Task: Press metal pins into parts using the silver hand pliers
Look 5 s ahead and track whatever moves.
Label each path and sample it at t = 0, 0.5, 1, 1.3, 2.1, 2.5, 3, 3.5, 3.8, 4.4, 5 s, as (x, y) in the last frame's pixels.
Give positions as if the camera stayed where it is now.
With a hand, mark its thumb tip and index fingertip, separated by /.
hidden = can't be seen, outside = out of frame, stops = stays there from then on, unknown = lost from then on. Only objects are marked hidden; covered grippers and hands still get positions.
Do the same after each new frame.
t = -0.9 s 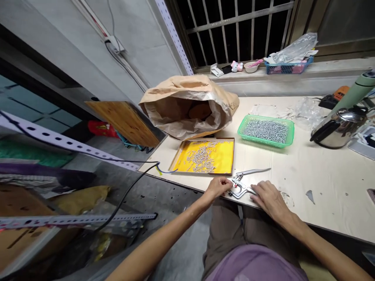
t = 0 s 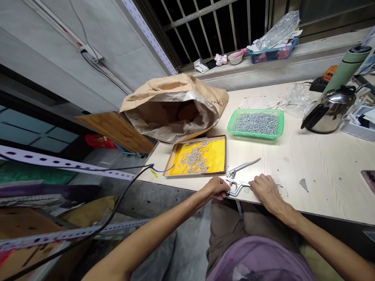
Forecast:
silver hand pliers: (239, 181) (239, 180) (243, 180) (250, 179) (244, 178) (242, 180) (239, 179) (239, 179) (243, 178) stops
left hand: (231, 189)/(229, 190) (232, 190)/(229, 190) (240, 187)/(239, 182) (250, 186)/(252, 170) (257, 186)/(261, 179) (262, 195)/(266, 188) (213, 169)/(218, 167) (204, 158)/(205, 161) (218, 169)/(219, 170) (234, 185)/(231, 187) (237, 186)/(230, 188)
right hand: (251, 186)/(251, 187) (250, 191)/(248, 165) (251, 187)/(251, 174) (255, 188)/(252, 172) (259, 166)/(260, 167) (237, 175)/(238, 177) (230, 148)/(229, 151) (246, 159)/(244, 158) (250, 181)/(250, 182) (252, 182)/(252, 185) (251, 185)/(251, 164)

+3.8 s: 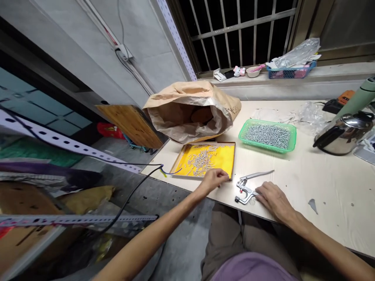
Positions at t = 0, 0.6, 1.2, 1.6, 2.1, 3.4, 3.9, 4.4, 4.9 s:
silver hand pliers: (251, 189) (251, 189) (251, 188) (251, 188) (260, 191) (248, 195) (250, 192) stops
left hand: (226, 175)/(226, 177) (240, 195)/(236, 197) (242, 196)/(236, 197) (242, 194)/(237, 195) (259, 199)/(262, 185) (268, 219)/(273, 212) (212, 156)/(213, 157) (217, 163)/(218, 165) (240, 195)/(239, 199)
right hand: (257, 193)/(257, 194) (259, 194)/(258, 197) (257, 197)/(259, 175) (259, 195)/(257, 182) (266, 200)/(264, 187) (236, 195)/(239, 198) (267, 133)/(266, 131) (261, 186)/(258, 185) (262, 201)/(257, 200)

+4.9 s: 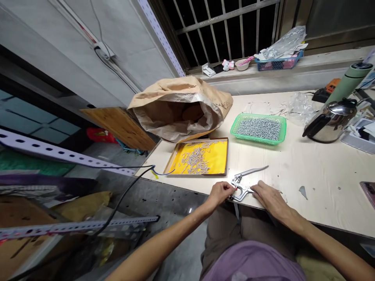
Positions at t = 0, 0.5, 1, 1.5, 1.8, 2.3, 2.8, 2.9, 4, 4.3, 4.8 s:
silver hand pliers: (244, 185) (245, 186) (246, 186) (252, 186) (254, 185) (254, 184) (246, 186) stops
left hand: (235, 188)/(233, 192) (234, 192)/(233, 195) (234, 192)/(232, 196) (252, 193)/(256, 179) (254, 193)/(255, 181) (254, 188)/(254, 183) (264, 204)/(268, 196) (264, 205)/(267, 197) (206, 154)/(208, 155) (235, 185)/(234, 187) (235, 192)/(232, 195)
right hand: (255, 192)/(251, 192) (253, 193)/(251, 181) (254, 193)/(251, 173) (257, 196)/(254, 175) (260, 193)/(259, 182) (261, 188)/(260, 183) (258, 169)/(257, 170) (247, 176)/(245, 177) (253, 174)/(252, 174) (255, 193)/(255, 193) (257, 194)/(254, 191)

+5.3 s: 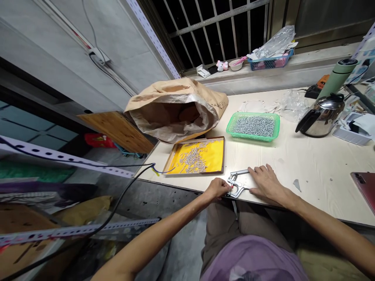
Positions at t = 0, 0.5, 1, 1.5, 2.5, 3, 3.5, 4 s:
silver hand pliers: (241, 182) (246, 183) (250, 183) (242, 182) (237, 179) (241, 179) stops
left hand: (233, 188)/(228, 192) (246, 191)/(251, 178) (253, 186)/(249, 182) (257, 197)/(260, 189) (201, 157)/(203, 158) (199, 153)/(199, 158) (233, 184)/(230, 187) (233, 188)/(227, 190)
right hand: (251, 189)/(248, 169) (252, 191)/(249, 174) (256, 185)/(256, 186) (260, 170)/(259, 170) (245, 122)/(244, 122) (250, 190)/(247, 188) (252, 190)/(250, 190) (252, 189)/(251, 190)

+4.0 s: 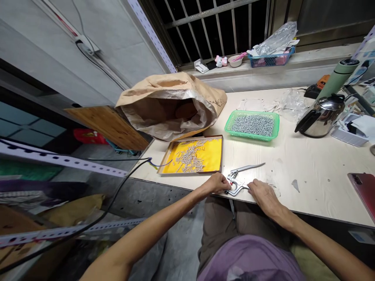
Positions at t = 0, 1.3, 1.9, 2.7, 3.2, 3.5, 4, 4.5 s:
left hand: (232, 188)/(225, 190) (235, 191)/(225, 193) (246, 190)/(249, 174) (254, 194)/(259, 185) (257, 217)/(259, 210) (205, 165)/(207, 166) (200, 158)/(202, 161) (229, 182)/(228, 186)
right hand: (251, 189)/(250, 190) (249, 189)/(246, 169) (252, 190)/(253, 175) (258, 168)/(257, 168) (228, 179)/(229, 184) (228, 151)/(226, 153) (242, 178)/(241, 177) (249, 186)/(246, 188)

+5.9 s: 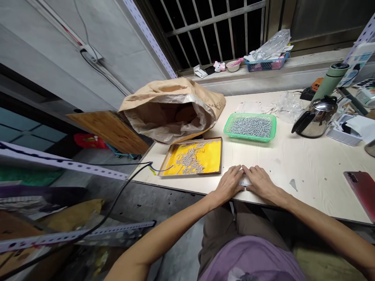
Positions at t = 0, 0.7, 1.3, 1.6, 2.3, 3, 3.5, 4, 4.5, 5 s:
silver hand pliers: (242, 181) (247, 180) (239, 182) (236, 185) (232, 181) (238, 181) (239, 182) (238, 181) (237, 179) (236, 179)
left hand: (241, 186)/(243, 174) (248, 183)/(246, 177) (258, 199)/(261, 190) (256, 205)/(259, 200) (197, 159)/(199, 163) (230, 186)/(228, 189) (231, 189)/(224, 193) (232, 191)/(225, 193) (232, 191)/(225, 193) (227, 186)/(224, 190)
right hand: (249, 186)/(243, 168) (254, 181)/(253, 179) (244, 168)/(243, 168) (225, 182)/(228, 187) (239, 134)/(236, 130) (249, 188)/(248, 189) (248, 187)/(248, 189) (247, 185)/(247, 187) (243, 163)/(245, 165) (244, 161)/(244, 164)

